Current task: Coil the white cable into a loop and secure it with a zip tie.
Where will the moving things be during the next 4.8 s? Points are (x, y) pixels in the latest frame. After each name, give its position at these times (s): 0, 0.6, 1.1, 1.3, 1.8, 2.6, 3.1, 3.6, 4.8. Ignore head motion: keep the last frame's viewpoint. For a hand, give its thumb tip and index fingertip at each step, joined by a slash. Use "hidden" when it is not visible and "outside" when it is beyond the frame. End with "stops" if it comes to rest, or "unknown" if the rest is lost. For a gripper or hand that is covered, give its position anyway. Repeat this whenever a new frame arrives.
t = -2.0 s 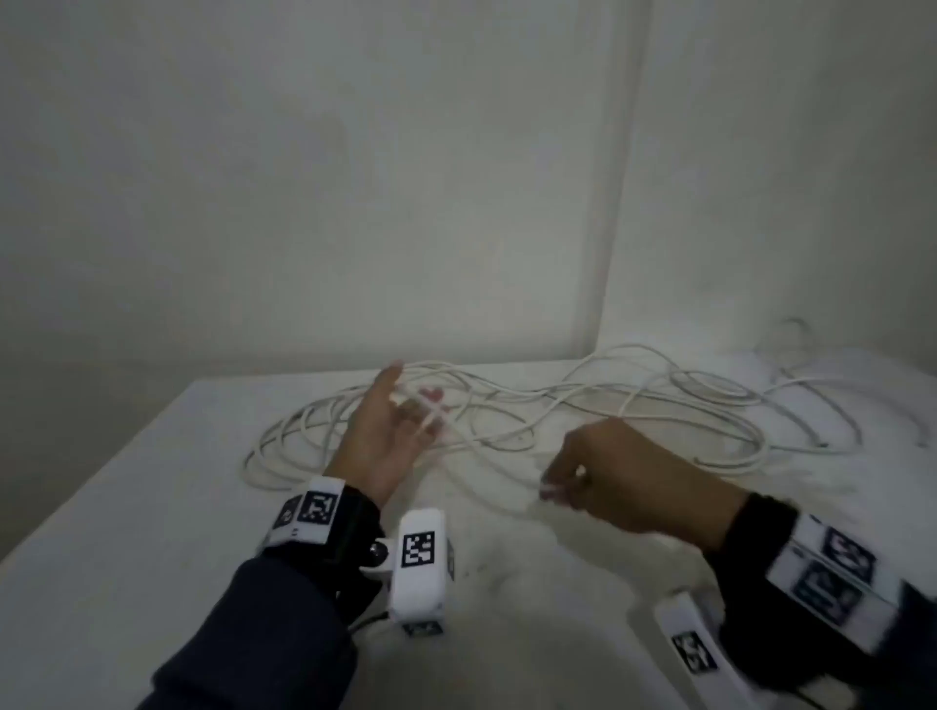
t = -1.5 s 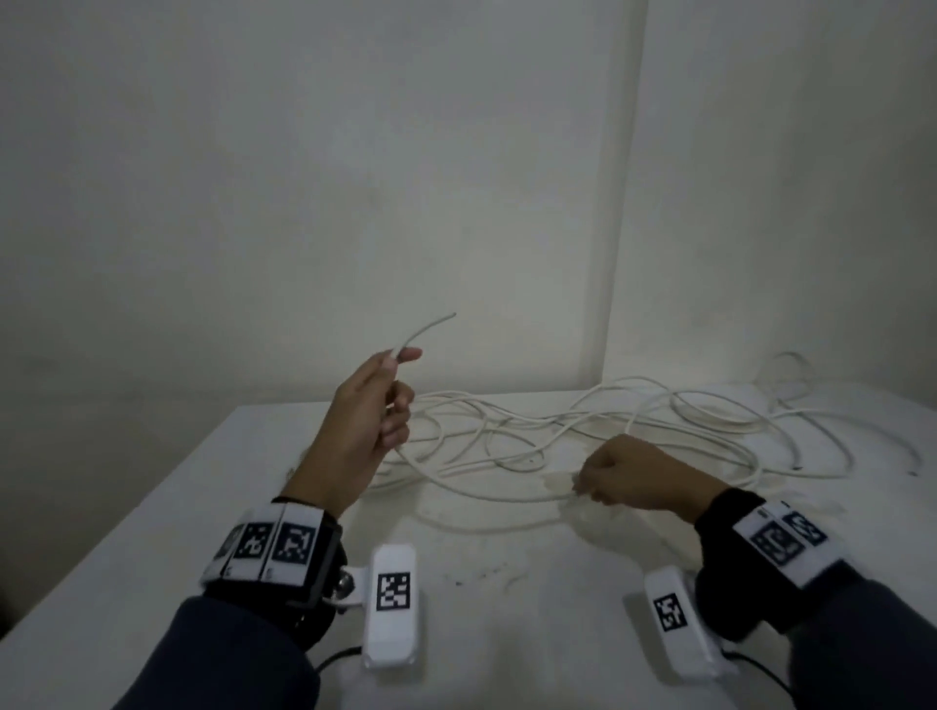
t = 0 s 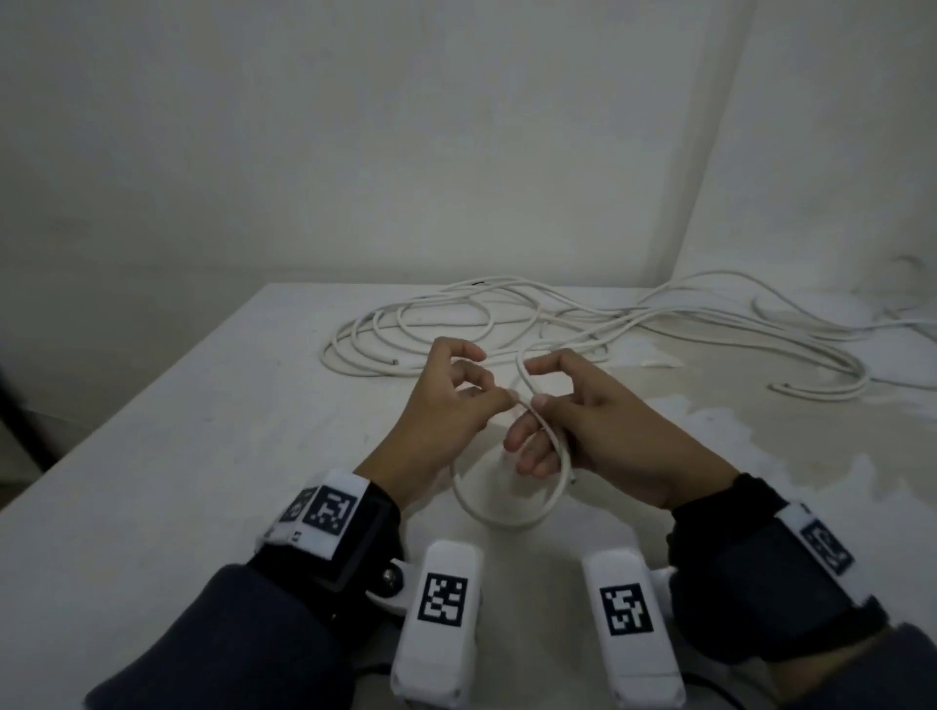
white cable: (512, 461) (499, 432) (493, 430) (496, 429) (579, 425) (555, 391) (530, 396) (525, 395) (509, 409)
left hand: (511, 392)/(488, 359) (511, 369)/(520, 368) (508, 376)/(513, 372) (511, 376)/(504, 378) (572, 399)/(521, 401) (507, 322)/(544, 347) (486, 336)/(514, 356) (476, 344)/(499, 348) (488, 322)/(509, 343)
right hand: (530, 388)/(518, 371) (529, 375)/(524, 381) (523, 385)/(502, 373) (523, 382)/(492, 384) (570, 364)/(555, 369) (545, 312)/(536, 303) (552, 339)/(529, 366) (554, 329)/(529, 355) (528, 335)/(504, 342)

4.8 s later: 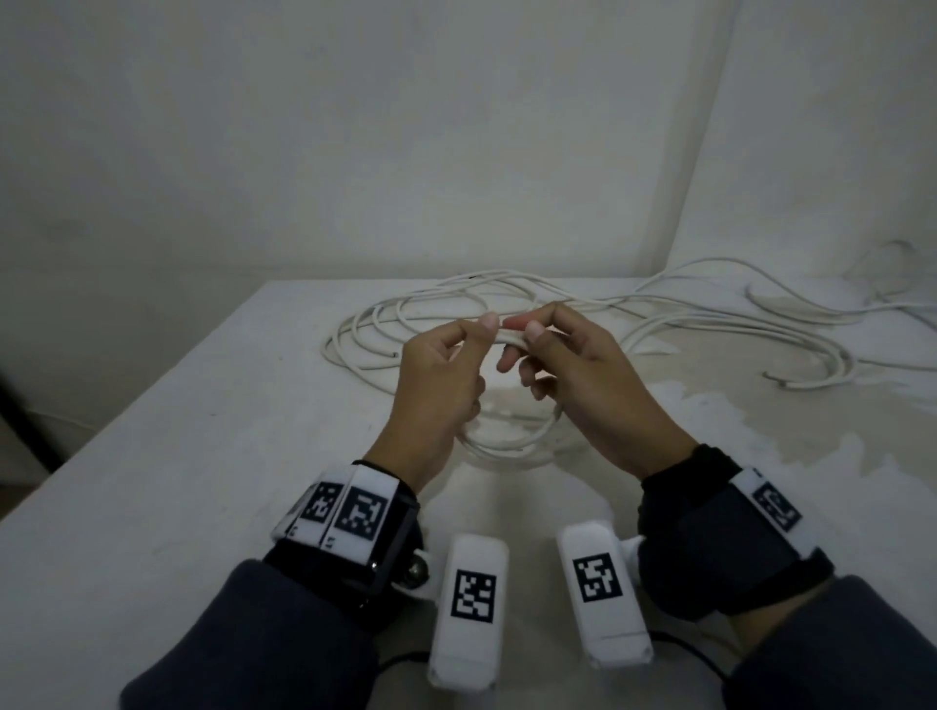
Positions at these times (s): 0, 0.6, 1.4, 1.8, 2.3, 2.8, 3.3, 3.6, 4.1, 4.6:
white cable: (509, 395) (491, 382) (497, 407) (545, 398) (549, 386) (517, 346) (495, 333) (513, 352) (523, 382) (511, 408)
left hand: (488, 311)/(508, 331) (450, 324)/(463, 344) (506, 329)/(486, 306) (534, 333)/(529, 357) (532, 312)/(535, 371) (462, 302)/(482, 321) (434, 318)/(458, 327) (457, 324)/(473, 342) (489, 320)/(490, 360) (507, 340)/(504, 336)
right hand: (526, 323)/(504, 330) (552, 360)/(596, 329) (526, 380)/(523, 353) (526, 339)/(546, 342) (537, 318)/(535, 317) (578, 293)/(537, 323) (548, 341)/(578, 298) (553, 371)/(540, 305) (559, 318)/(535, 358) (516, 342)/(536, 385)

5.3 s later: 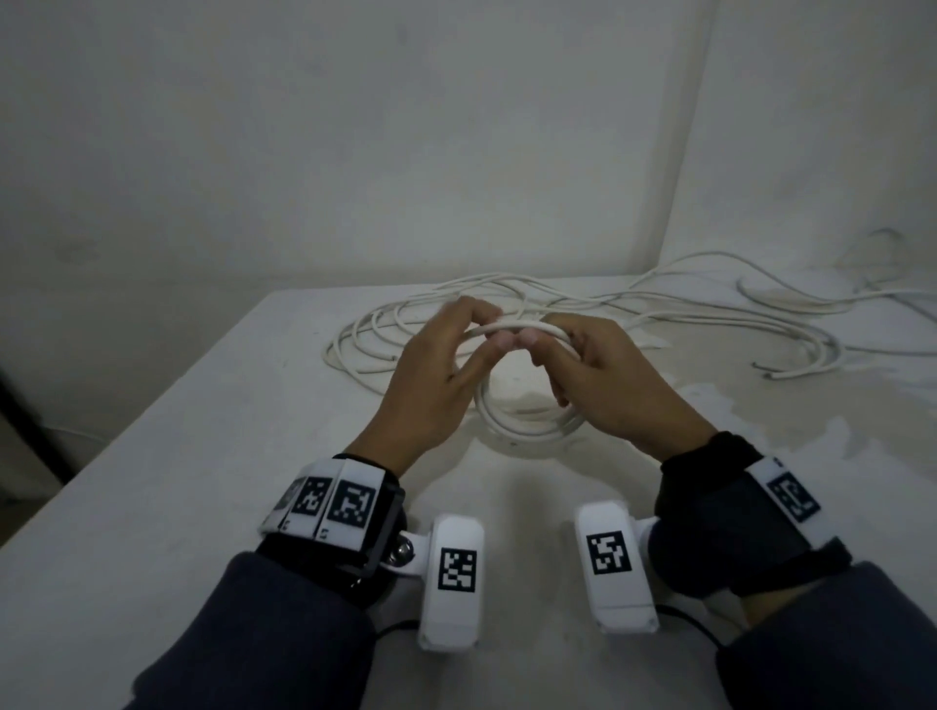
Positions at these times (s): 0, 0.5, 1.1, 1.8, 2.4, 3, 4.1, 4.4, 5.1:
white cable: (527, 381) (525, 383) (460, 352) (490, 340) (555, 341) (523, 379) (512, 404) (510, 388) (524, 403)
left hand: (511, 334)/(499, 338) (490, 318)/(497, 361) (402, 316)/(418, 344) (436, 325)/(453, 349) (520, 367)/(556, 371) (483, 340)/(506, 339) (480, 340)/(495, 371) (460, 335)/(484, 363) (492, 316)/(524, 369)
right hand: (520, 326)/(540, 365) (524, 315)/(531, 357) (504, 426)/(495, 425) (540, 341)/(548, 350) (595, 302)/(591, 306) (551, 331)/(548, 328) (518, 338)/(490, 345) (527, 315)/(502, 330) (536, 349)/(499, 333)

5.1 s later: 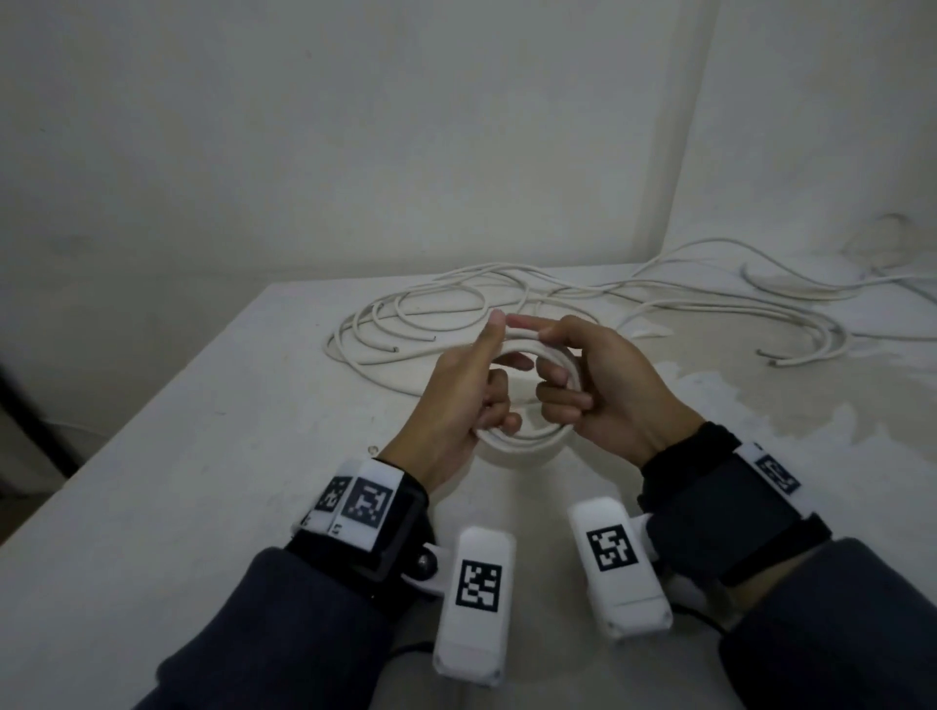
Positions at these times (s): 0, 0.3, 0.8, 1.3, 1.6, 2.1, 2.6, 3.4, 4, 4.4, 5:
white cable: (527, 392) (520, 397) (547, 369) (557, 395) (519, 365) (651, 342) (737, 374) (785, 401) (789, 402) (773, 397) (467, 401)
left hand: (495, 304)/(527, 358) (489, 335)/(507, 352) (502, 347)/(527, 354) (517, 326)/(531, 364) (462, 320)/(480, 353) (596, 336)/(639, 341) (722, 301)/(723, 346) (761, 332)/(754, 374) (762, 334)/(759, 375) (749, 325)/(748, 368) (438, 340)/(456, 360)
right hand: (540, 338)/(502, 322) (526, 341)/(497, 332) (573, 314)/(545, 313) (541, 321)/(521, 331) (557, 310)/(535, 336) (685, 276)/(646, 282) (779, 335)/(743, 329) outside outside outside (544, 292)/(535, 292)

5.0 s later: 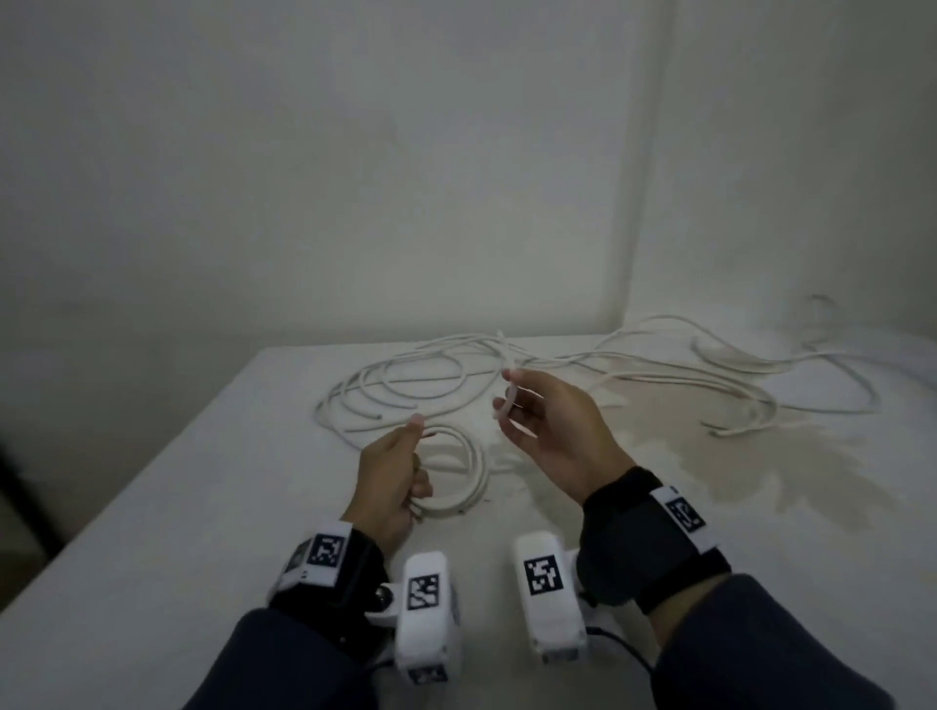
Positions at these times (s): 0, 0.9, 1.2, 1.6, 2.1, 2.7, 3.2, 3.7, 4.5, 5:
white cable: (444, 470) (460, 466) (471, 468) (462, 475) (458, 471) (454, 470) (459, 470) (463, 470) (468, 473) (471, 483)
white zip tie: (508, 392) (485, 400) (506, 421) (478, 398) (456, 404) (453, 415) (458, 416) (463, 408) (468, 426) (475, 434)
left hand: (419, 414)/(435, 432) (442, 414)/(431, 434) (450, 413)/(436, 435) (444, 421)/(457, 419) (447, 410)/(454, 405) (444, 409)/(451, 406) (449, 406)/(457, 405) (456, 406)/(464, 402) (457, 410)/(471, 409) (465, 417)/(472, 436)
right hand: (510, 378)/(502, 378) (462, 441)/(476, 434) (475, 446)/(490, 439) (464, 414)/(463, 423) (466, 415)/(455, 374) (452, 434)/(440, 387) (457, 429)/(446, 398) (459, 409)/(453, 390) (460, 428)/(465, 410) (466, 411)/(468, 406)

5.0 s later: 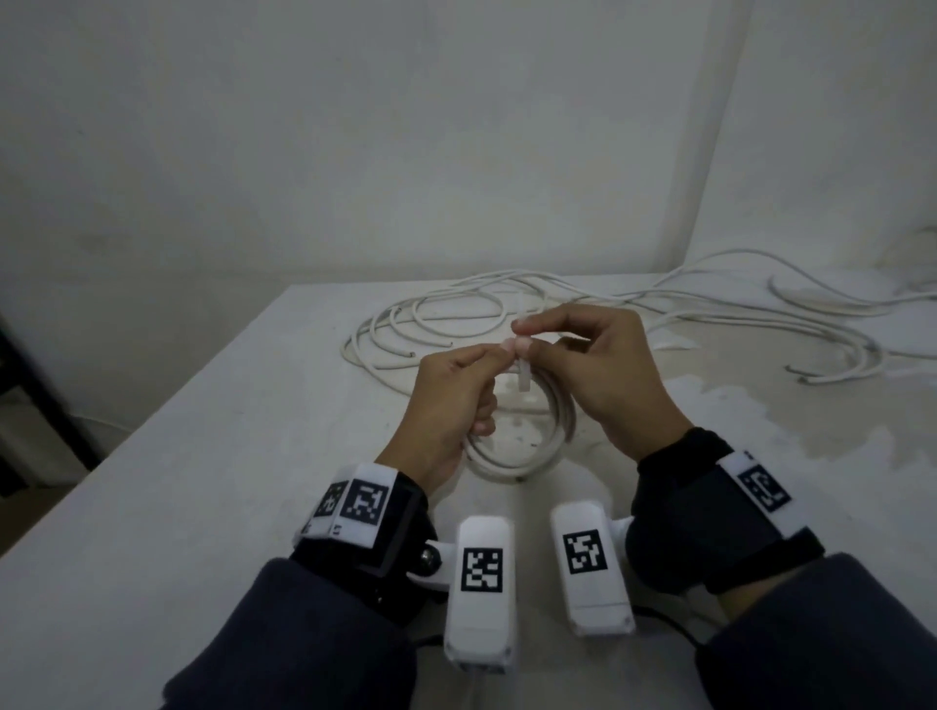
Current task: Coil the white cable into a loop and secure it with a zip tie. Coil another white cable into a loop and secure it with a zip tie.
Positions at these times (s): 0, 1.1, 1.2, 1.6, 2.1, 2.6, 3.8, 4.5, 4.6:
white cable: (517, 422) (549, 439) (551, 437) (536, 434) (536, 436) (534, 442) (671, 407) outside outside
white zip tie: (523, 366) (573, 334) (571, 333) (535, 325) (544, 330) (545, 336) (680, 310) outside hidden
left hand: (511, 348)/(521, 367) (549, 369)/(528, 384) (547, 368)/(526, 384) (534, 346)/(524, 374) (539, 361)/(531, 388) (535, 361)/(517, 390) (681, 329)/(656, 344) (847, 327)/(842, 344) (846, 369)/(823, 363)
right hand: (513, 339)/(517, 332) (575, 308)/(577, 292) (573, 309)/(575, 293) (525, 351)/(520, 357) (531, 351)/(530, 357) (533, 363)/(528, 373) (672, 320)/(670, 323) outside outside

